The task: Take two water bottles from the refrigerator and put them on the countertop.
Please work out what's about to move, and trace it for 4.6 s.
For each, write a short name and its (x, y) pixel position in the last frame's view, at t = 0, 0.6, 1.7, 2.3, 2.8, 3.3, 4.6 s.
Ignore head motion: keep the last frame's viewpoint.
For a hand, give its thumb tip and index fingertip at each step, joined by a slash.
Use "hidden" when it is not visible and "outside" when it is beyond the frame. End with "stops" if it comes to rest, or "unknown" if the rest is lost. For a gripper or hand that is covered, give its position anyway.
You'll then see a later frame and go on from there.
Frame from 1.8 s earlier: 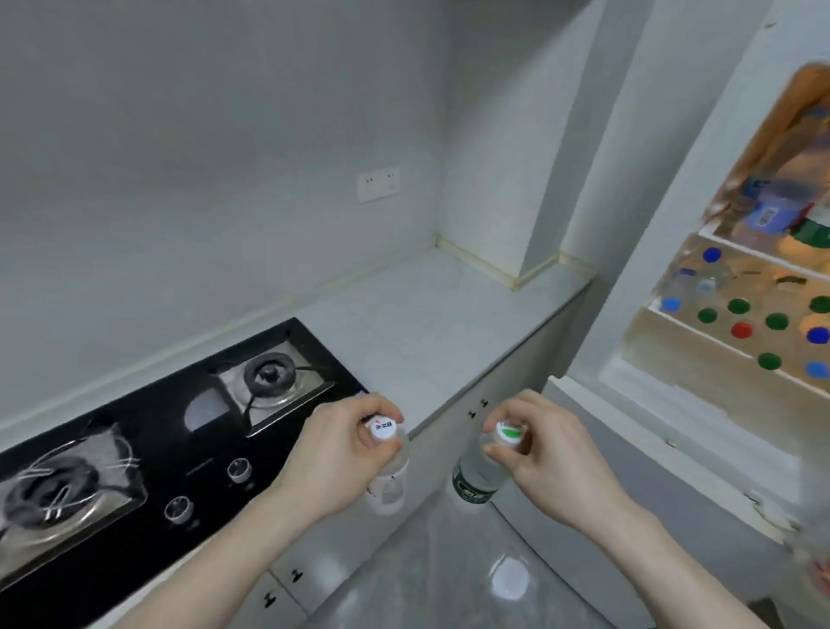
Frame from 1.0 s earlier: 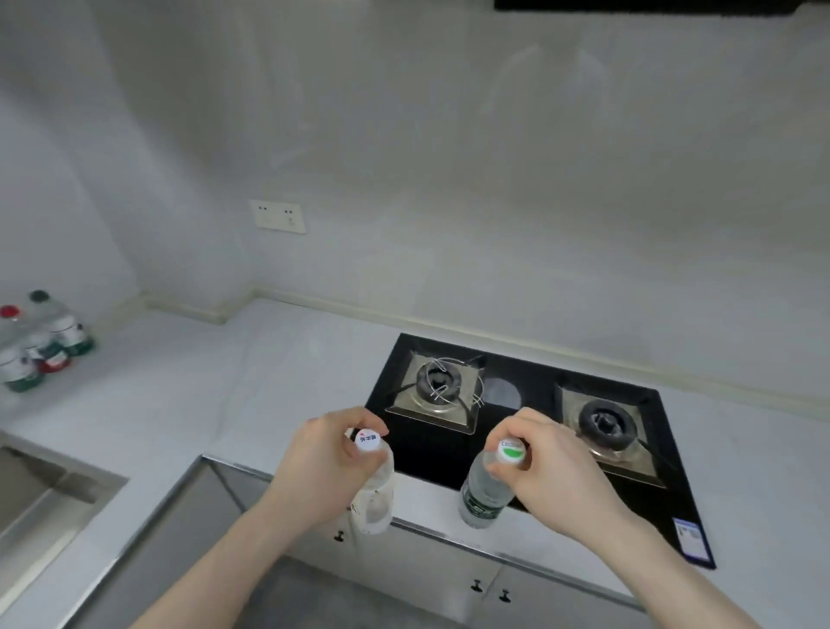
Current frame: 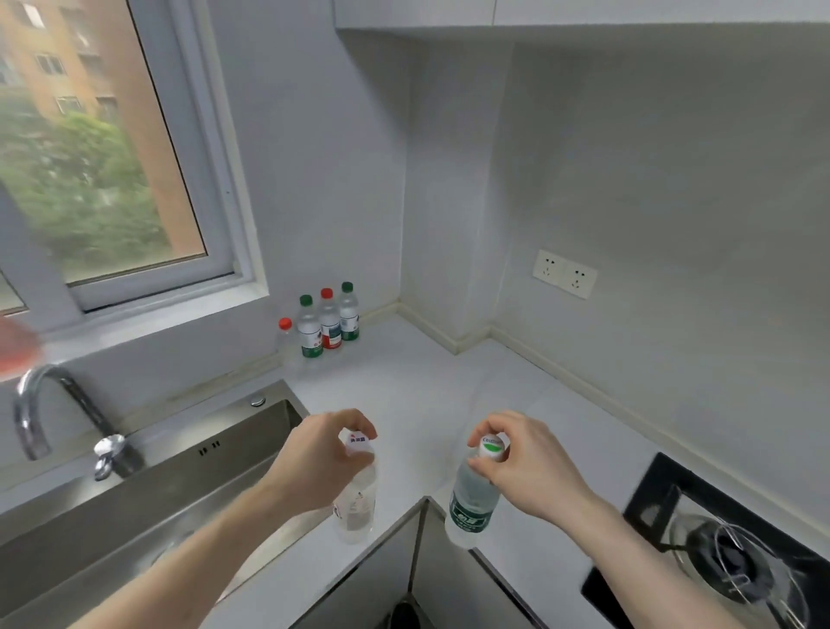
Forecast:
white-capped clear bottle with white label: (355, 490) (359, 378) (359, 358) (384, 321) (372, 301) (367, 299) (357, 295)
white-capped bottle with dark green label: (476, 493) (431, 365) (414, 350) (411, 324) (405, 306) (395, 298) (375, 288)
left hand: (368, 450)/(375, 439) (365, 358)/(367, 351) (355, 349)/(361, 329) (378, 309)/(380, 296) (367, 290)/(368, 281) (363, 282)/(363, 276) (328, 310)/(337, 289)
right hand: (475, 463)/(477, 454) (428, 356)/(425, 349) (416, 348)/(415, 338) (415, 319)/(414, 308) (408, 301)/(409, 293) (396, 294)/(397, 284) (379, 301)/(386, 280)

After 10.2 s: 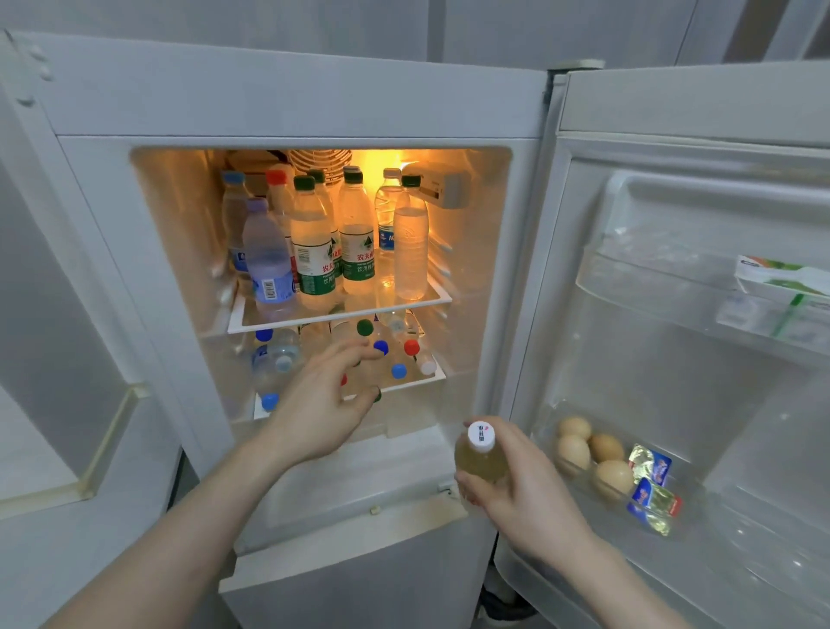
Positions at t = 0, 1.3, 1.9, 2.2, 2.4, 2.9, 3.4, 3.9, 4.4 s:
yellow drink bottle with red lettering: (480, 460) (506, 451) (531, 479) (540, 497) (540, 519) outside hidden hidden hidden
unlabeled clear bottle with green cap: (410, 239) (406, 247) (395, 374) (399, 505) (389, 607) outside hidden hidden hidden
left hand: (373, 389)/(384, 353) (425, 206)/(412, 186) (413, 320)/(401, 296) (408, 451)/(402, 431) (390, 547)/(382, 529) outside unknown
right hand: (459, 474)/(467, 433) (490, 429)/(509, 396) (517, 462)/(527, 418) (527, 489)/(532, 440) (524, 512)/(530, 466) outside unknown

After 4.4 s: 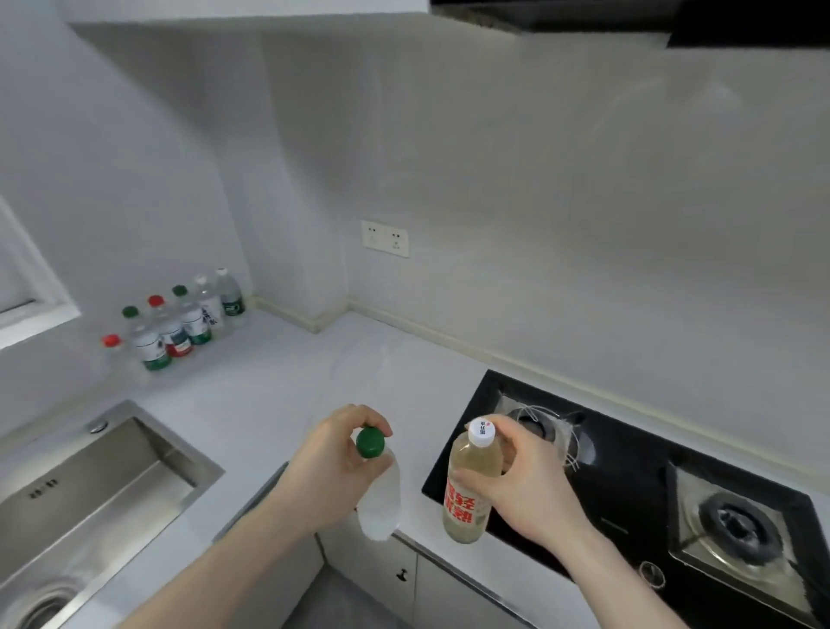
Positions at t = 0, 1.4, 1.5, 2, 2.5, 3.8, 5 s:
yellow drink bottle with red lettering: (472, 482) (235, 346) (239, 337) (246, 299) (247, 290) (240, 288) (240, 288)
unlabeled clear bottle with green cap: (376, 486) (119, 363) (122, 353) (129, 334) (121, 326) (121, 335) (98, 320)
left hand: (393, 455)/(393, 440) (138, 352)/(130, 335) (139, 344)/(131, 328) (135, 330)/(127, 317) (128, 329)/(121, 314) (116, 329)/(117, 321) (141, 353)/(146, 337)
right hand: (457, 477)/(470, 436) (219, 323)/(217, 318) (222, 314)/(224, 313) (233, 281)/(239, 277) (235, 277)/(239, 274) (215, 330)/(203, 312) (208, 341)/(202, 323)

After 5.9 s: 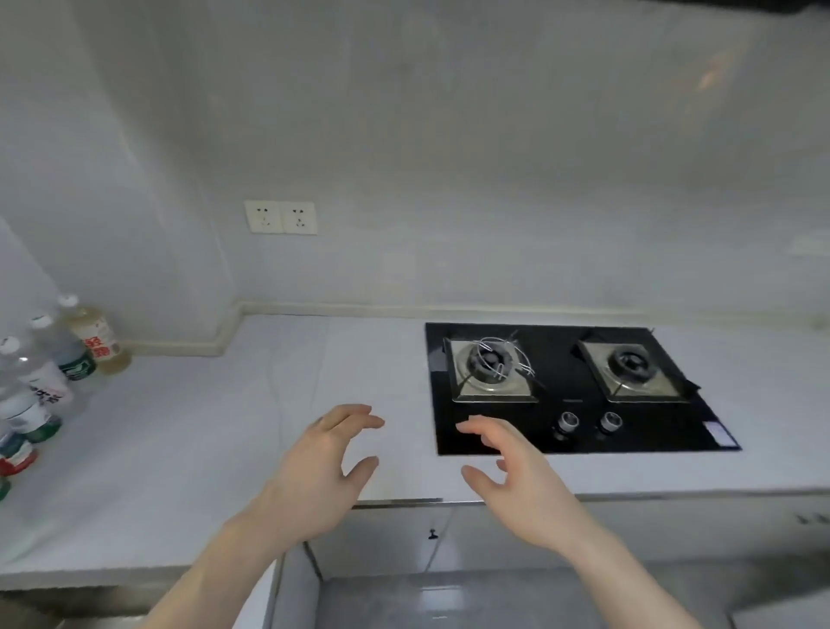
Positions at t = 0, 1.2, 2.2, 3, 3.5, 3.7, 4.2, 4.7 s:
left hand: (366, 454)/(378, 421) outside outside outside outside outside outside outside
right hand: (459, 467)/(450, 426) outside unknown

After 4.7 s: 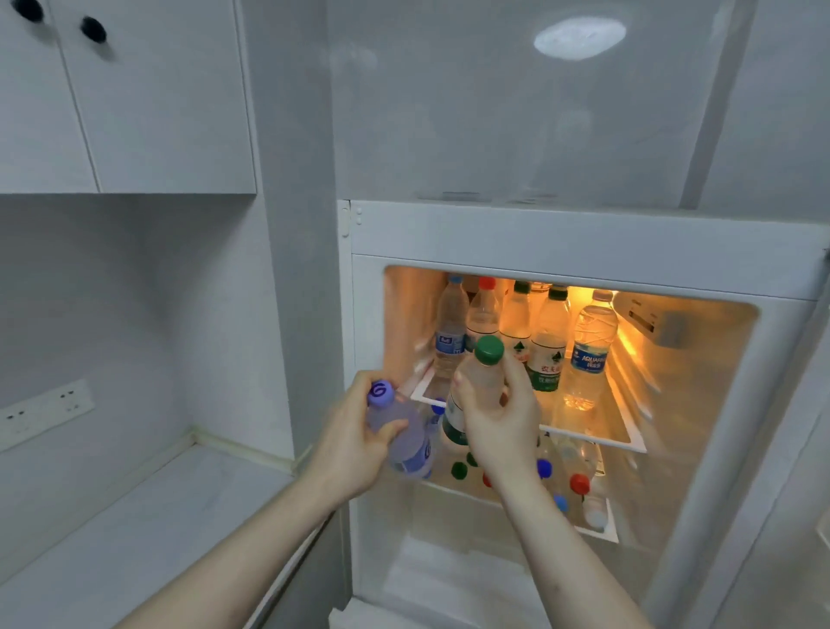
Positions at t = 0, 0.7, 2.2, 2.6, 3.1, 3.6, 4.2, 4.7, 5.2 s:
blue-tinted bottle with blue cap: (399, 431) outside hidden hidden hidden hidden hidden hidden hidden
green-capped bottle with green and white label: (472, 394) outside hidden hidden hidden hidden hidden hidden hidden
left hand: (392, 427)/(389, 395) outside unknown
right hand: (455, 379)/(479, 344) outside unknown

